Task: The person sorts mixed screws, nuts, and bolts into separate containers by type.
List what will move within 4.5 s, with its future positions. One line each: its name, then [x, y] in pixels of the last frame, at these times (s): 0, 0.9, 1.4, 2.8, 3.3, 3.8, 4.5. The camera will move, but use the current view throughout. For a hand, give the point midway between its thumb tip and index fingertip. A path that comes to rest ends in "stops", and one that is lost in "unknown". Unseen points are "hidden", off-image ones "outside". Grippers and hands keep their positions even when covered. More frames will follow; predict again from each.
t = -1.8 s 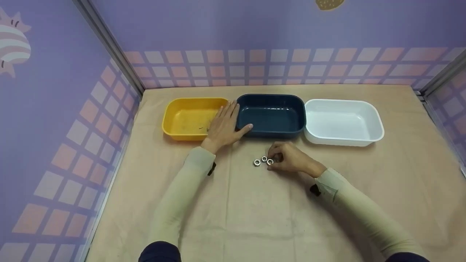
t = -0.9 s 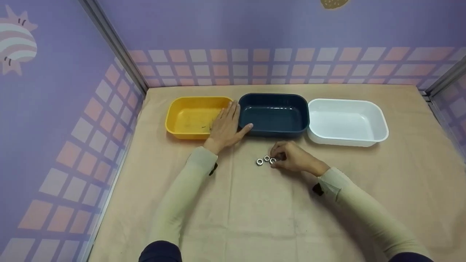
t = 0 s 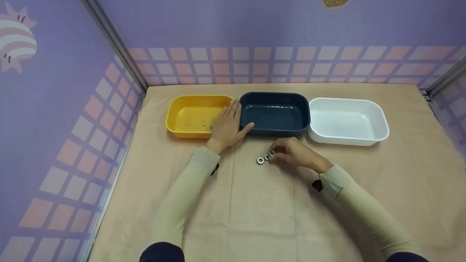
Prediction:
silver hex nut: [272, 153] [272, 143] [270, 135] [260, 110] [259, 105] [248, 116] [248, 116]
right hand: [267, 153] [268, 142] [265, 136] [256, 108] [255, 103] stops

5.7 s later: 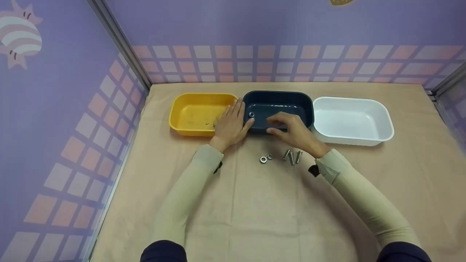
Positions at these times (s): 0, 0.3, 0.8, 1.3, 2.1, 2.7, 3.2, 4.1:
small silver hex nut: [270, 156] [270, 156] [270, 156] [270, 156] [270, 156] [270, 156] [270, 155] [270, 146]
right hand: [263, 123] [265, 130] [266, 136] [265, 144] [265, 156] [265, 155] [265, 154] [267, 143]

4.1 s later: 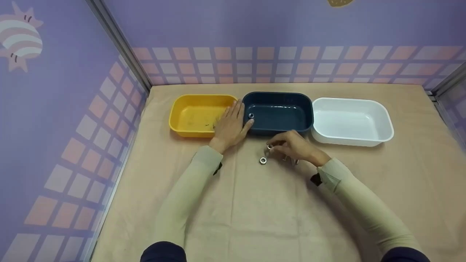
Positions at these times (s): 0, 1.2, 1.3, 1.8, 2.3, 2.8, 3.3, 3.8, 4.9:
small silver hex nut: [270, 147] [269, 134] [269, 133] [266, 126] [263, 119] [265, 111] [265, 102] [271, 124] [271, 124]
right hand: [267, 144] [266, 133] [266, 132] [264, 125] [261, 118] [262, 109] [263, 99] [265, 99] [266, 103]

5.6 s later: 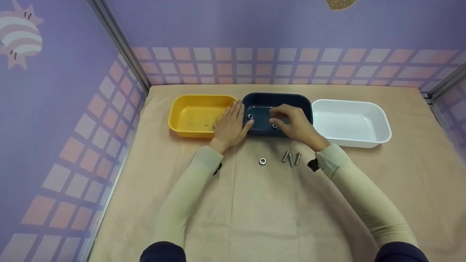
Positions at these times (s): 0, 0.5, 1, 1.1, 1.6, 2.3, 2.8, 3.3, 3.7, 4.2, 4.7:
silver hex nut: [262, 162] [262, 162] [262, 162] [262, 162] [262, 162] [262, 162] [262, 161] [262, 162] [263, 161] [264, 156] [265, 150]
right hand: [266, 115] [266, 123] [266, 131] [265, 133] [262, 141] [259, 157] [258, 161] [259, 162] [259, 160] [259, 155] [263, 148]

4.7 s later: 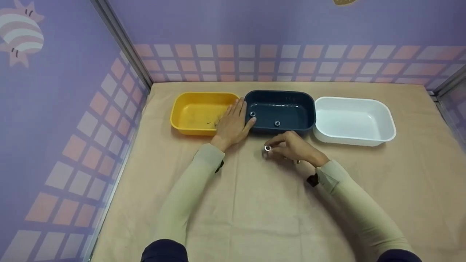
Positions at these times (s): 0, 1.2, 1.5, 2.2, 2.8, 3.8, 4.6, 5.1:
silver hex nut: [267, 148] [268, 136] [268, 132] [269, 125] [271, 119] [273, 108] [271, 122] [271, 122]
right hand: [265, 146] [265, 134] [265, 131] [265, 124] [267, 119] [269, 107] [271, 100] [275, 100]

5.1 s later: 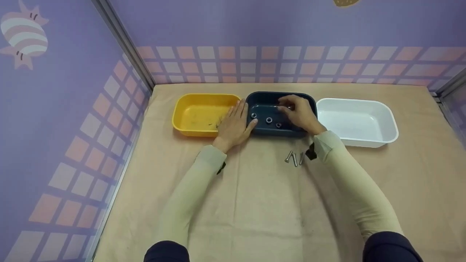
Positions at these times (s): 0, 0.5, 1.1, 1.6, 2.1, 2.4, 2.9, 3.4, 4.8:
left hand: [249, 109] [249, 109] [254, 111] [265, 121] [278, 136] [284, 145] [288, 155] stops
right hand: [276, 102] [283, 104] [299, 109] [321, 111] [340, 115] [350, 119] [367, 123] [377, 122] [380, 120]

